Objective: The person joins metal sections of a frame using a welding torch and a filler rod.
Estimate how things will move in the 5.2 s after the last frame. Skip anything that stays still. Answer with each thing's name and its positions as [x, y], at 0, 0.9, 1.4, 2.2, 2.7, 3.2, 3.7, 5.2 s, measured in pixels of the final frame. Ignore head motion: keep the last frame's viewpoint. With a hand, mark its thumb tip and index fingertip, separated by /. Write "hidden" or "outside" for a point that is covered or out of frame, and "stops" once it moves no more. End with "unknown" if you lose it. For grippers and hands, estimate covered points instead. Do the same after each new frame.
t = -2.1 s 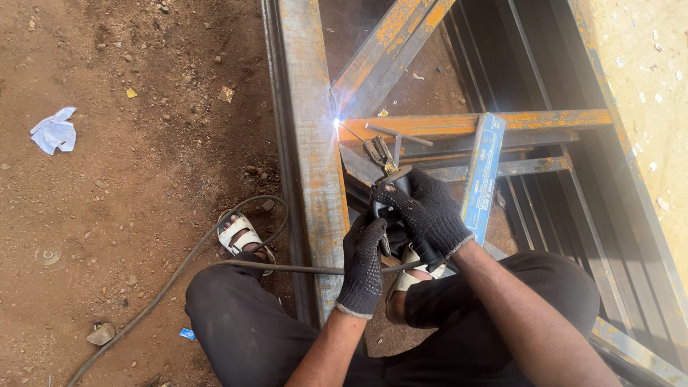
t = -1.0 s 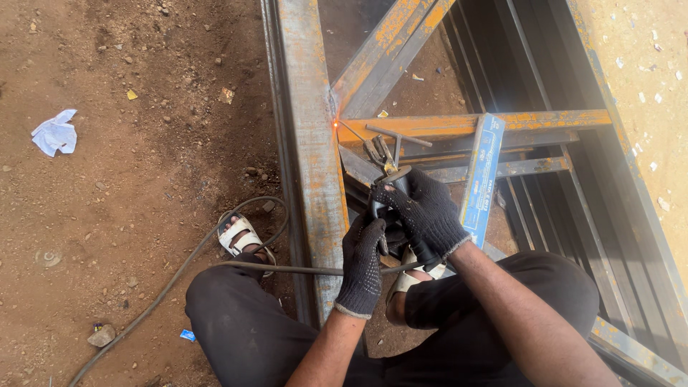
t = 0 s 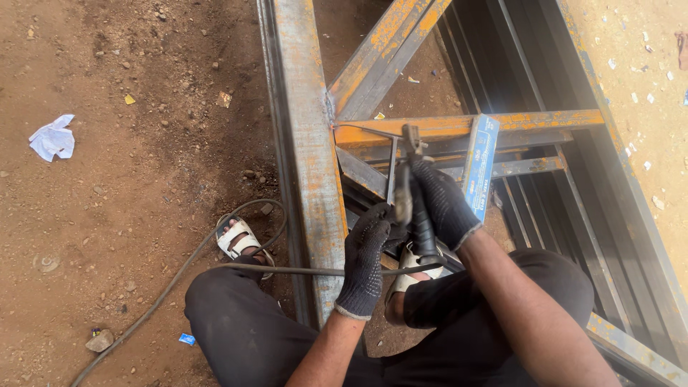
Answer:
welding electrode holder with rod: [414, 177] [393, 182] stops
left hand: [384, 227]/[387, 210] [382, 225]/[374, 195] [376, 223]/[371, 198] stops
right hand: [419, 165]/[407, 176] [384, 192]/[395, 195] [381, 193]/[393, 194] [381, 196]/[390, 192] [384, 193]/[393, 190] [385, 195]/[394, 196] [384, 194]/[393, 194] [384, 193]/[392, 189]

